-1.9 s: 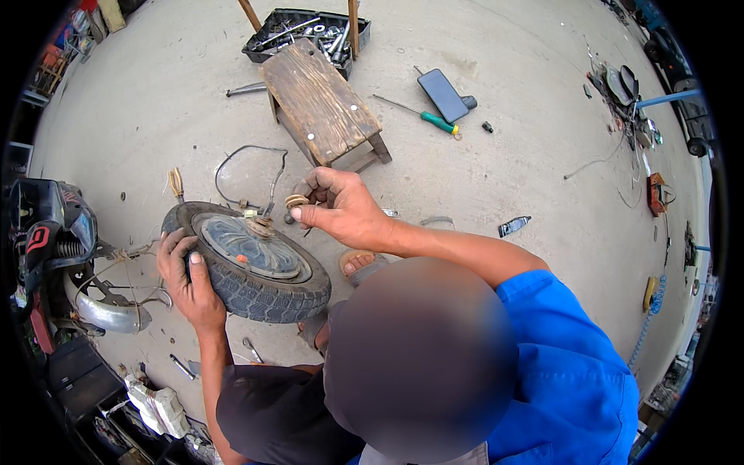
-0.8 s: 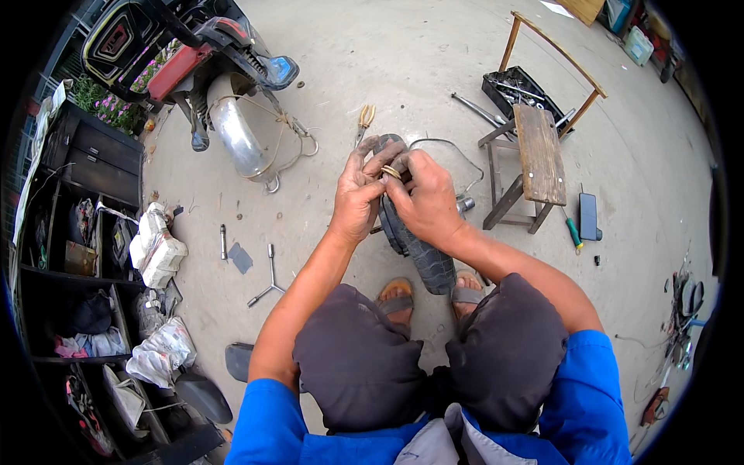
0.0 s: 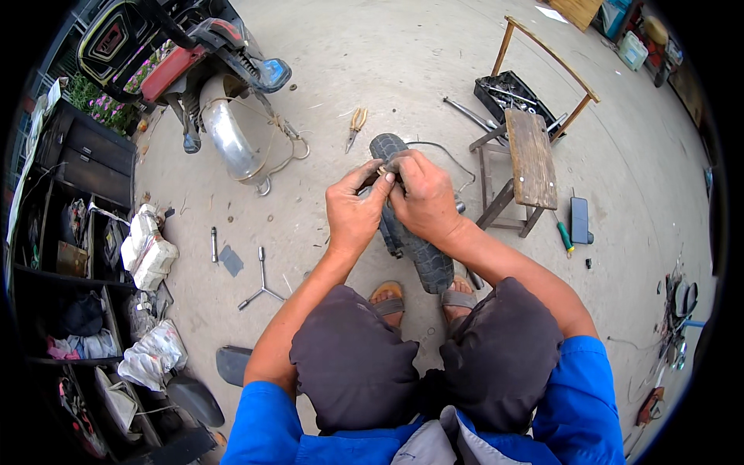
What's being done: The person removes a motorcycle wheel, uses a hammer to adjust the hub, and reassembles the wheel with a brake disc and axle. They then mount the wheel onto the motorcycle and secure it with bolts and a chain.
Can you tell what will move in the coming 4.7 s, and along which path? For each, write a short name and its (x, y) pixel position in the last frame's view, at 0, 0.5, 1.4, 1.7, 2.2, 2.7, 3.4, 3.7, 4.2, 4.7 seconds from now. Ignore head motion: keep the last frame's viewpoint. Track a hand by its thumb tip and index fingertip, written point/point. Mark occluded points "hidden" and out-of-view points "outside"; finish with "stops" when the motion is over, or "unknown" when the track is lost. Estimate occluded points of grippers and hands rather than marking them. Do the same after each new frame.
motorcycle wheel with black tire and hub motor: (414, 238) (424, 238) (418, 231) (416, 230) (415, 228) (412, 228) (410, 227) (414, 230) (405, 234) (363, 207)
small metal axle washers: (384, 172) (386, 169) (363, 230) (366, 231) (378, 227) (372, 231) (379, 228) (375, 231) (374, 246) hidden
left hand: (388, 176)/(382, 162) (385, 170)/(389, 165) (370, 235)/(367, 224) (372, 237)/(368, 226) (384, 232)/(382, 221) (381, 233)/(377, 222) (381, 229)/(380, 226) (375, 231)/(377, 225) (377, 246)/(378, 244) (371, 244)/(374, 249)
right hand: (397, 180)/(398, 170) (398, 185)/(401, 177) (409, 185)/(410, 177) (407, 185)/(408, 177) (407, 186)/(408, 178) (405, 183)/(406, 176) (403, 181)/(403, 175) (401, 184)/(402, 176) (385, 205)/(385, 195) (371, 217)/(368, 165)

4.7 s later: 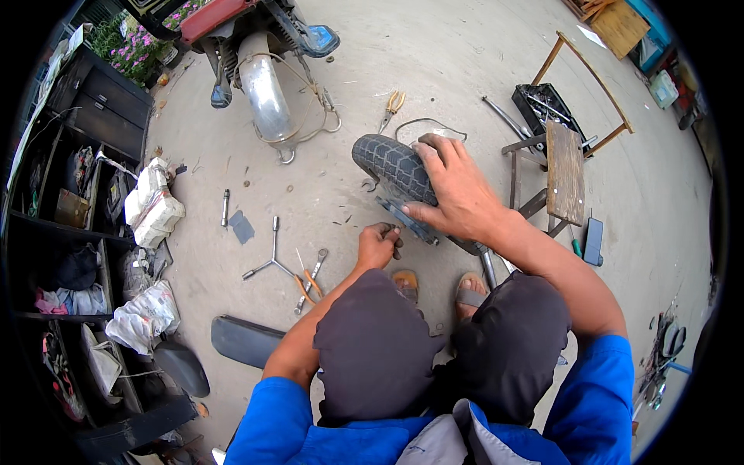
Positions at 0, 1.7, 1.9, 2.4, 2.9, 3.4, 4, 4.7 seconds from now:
motorcycle wheel with black tire and hub motor: (416, 189) (384, 160) (375, 160) (350, 142) (340, 131) (340, 131) (342, 125) (334, 129)
left hand: (398, 230)/(399, 235) (278, 131)/(291, 135) (275, 126)/(286, 128) (281, 120)/(291, 114) (294, 119)/(300, 113) (294, 117)/(295, 116) (301, 117)/(297, 111) (285, 239)/(285, 235)
right hand: (415, 202)/(423, 147) (396, 142)/(409, 106) (383, 141)/(395, 104) (323, 89)/(337, 85) (307, 36)/(325, 47) (290, 37)/(308, 49) (303, 70)/(316, 67) (334, 111)/(332, 69)

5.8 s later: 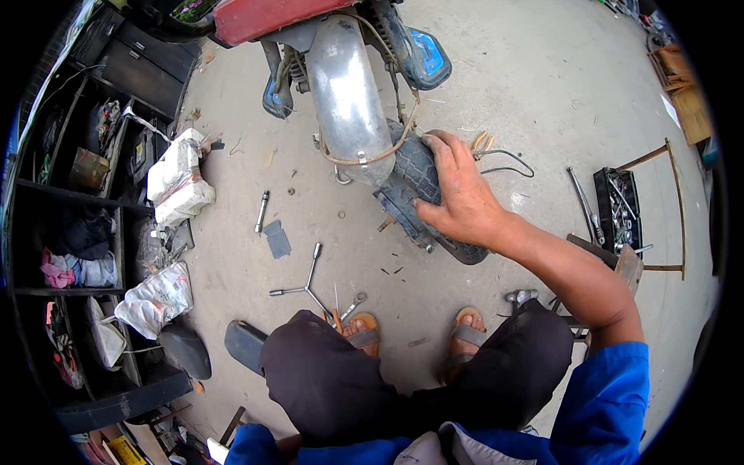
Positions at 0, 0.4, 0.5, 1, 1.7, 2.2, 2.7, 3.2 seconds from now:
motorcycle wheel with black tire and hub motor: (423, 192) (434, 214) (426, 217) (424, 211) (432, 192) (415, 206) stops
left hand: (331, 348)/(330, 351) (318, 341)/(315, 342) (310, 341)/(306, 339) (327, 255)/(328, 256) (392, 222)/(395, 228) (384, 227)/(382, 237) (380, 229)/(377, 237) (379, 231)/(375, 239)
right hand: (426, 197)/(434, 136) (422, 187)/(437, 129) (417, 186)/(432, 128) (424, 180)/(442, 130) (423, 201)/(443, 145) (476, 147)/(475, 160) (440, 164)/(442, 175) (445, 169)/(443, 177)

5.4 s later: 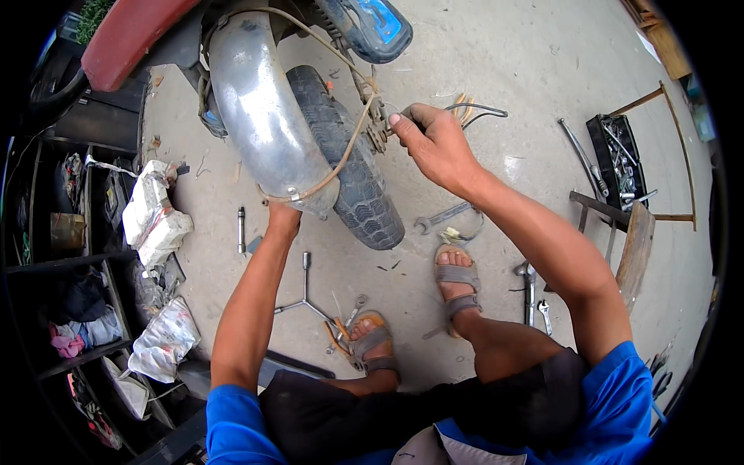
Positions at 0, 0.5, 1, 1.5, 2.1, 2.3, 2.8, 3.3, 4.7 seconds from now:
motorcycle wheel with black tire and hub motor: (349, 169) (364, 195) (359, 190) (357, 181) (357, 183) (357, 183) (357, 183) (359, 183) (390, 204)
left hand: (298, 169)/(289, 156) (306, 172)/(310, 169) (301, 181)/(308, 177) (301, 182)/(297, 170) (305, 182)/(303, 173) (304, 182)/(301, 172) (304, 181)/(301, 171) (304, 181)/(304, 173) (311, 173)/(320, 187)
right hand: (388, 123)/(400, 131) (317, 150)/(334, 143) (386, 106)/(389, 114) (403, 134)/(403, 129) (387, 138)/(385, 143) (387, 141)/(386, 147) (386, 141)/(387, 145) (385, 132)/(387, 142) (400, 124)/(401, 138)

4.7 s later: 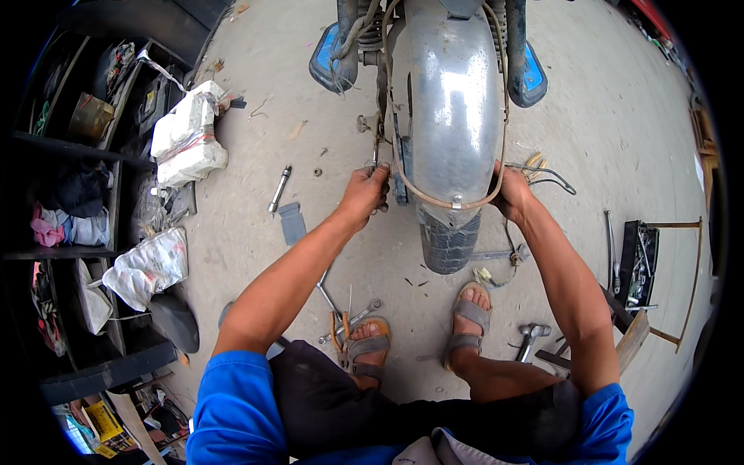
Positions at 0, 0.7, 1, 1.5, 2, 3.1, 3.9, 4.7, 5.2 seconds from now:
motorcycle wheel with black tire and hub motor: (448, 227) (421, 230) (419, 229) (427, 220) (436, 221) (390, 129) (440, 120) (444, 115) (439, 113)
left hand: (385, 165)/(389, 183) (377, 163)/(382, 175) (372, 150)/(382, 154) (370, 128)/(381, 131) (369, 127)/(380, 132) (374, 126)/(380, 131) (418, 170)/(450, 174) (428, 166)/(450, 178) (428, 161)/(449, 169)
right hand: (484, 157)/(480, 170) (474, 161)/(470, 172) (475, 152)/(472, 165) (486, 127)/(475, 140) (481, 120)/(481, 139) (490, 124)/(490, 144) (505, 127)/(505, 139) (511, 128)/(504, 135) (506, 121)/(511, 139)

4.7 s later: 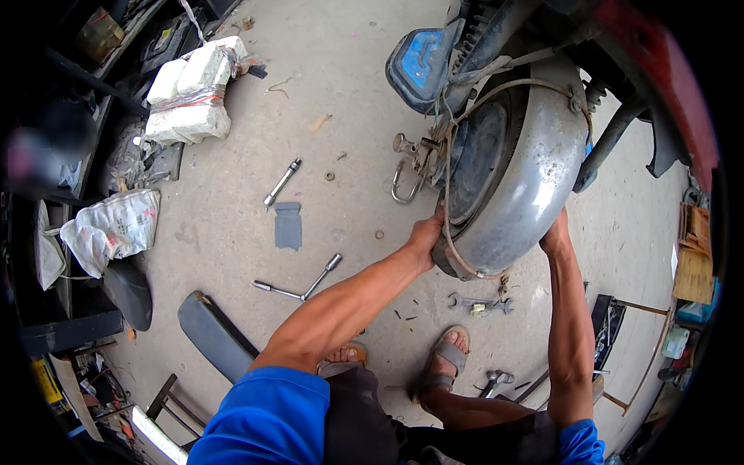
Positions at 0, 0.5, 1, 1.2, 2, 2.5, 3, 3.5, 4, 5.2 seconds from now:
motorcycle wheel with black tire and hub motor: (479, 159) (475, 155) (468, 154) (440, 147) (473, 189) (474, 186) (473, 176) (477, 158) (475, 166) (477, 175)
left hand: (445, 203)/(461, 220) (447, 199)/(463, 211) (445, 193)/(463, 205) (448, 193)/(467, 205) (445, 187)/(463, 201) (440, 184)/(460, 199) (445, 182)/(464, 194) (446, 163)/(466, 174) stops
right hand: (540, 194)/(532, 199) (539, 187)/(538, 205) (531, 188)/(528, 206) (527, 189)/(525, 206) (519, 183)/(511, 179) (517, 178)/(511, 174) (525, 190)/(523, 193) (497, 186)/(492, 187) (500, 189)/(489, 185) (507, 181)/(500, 193)

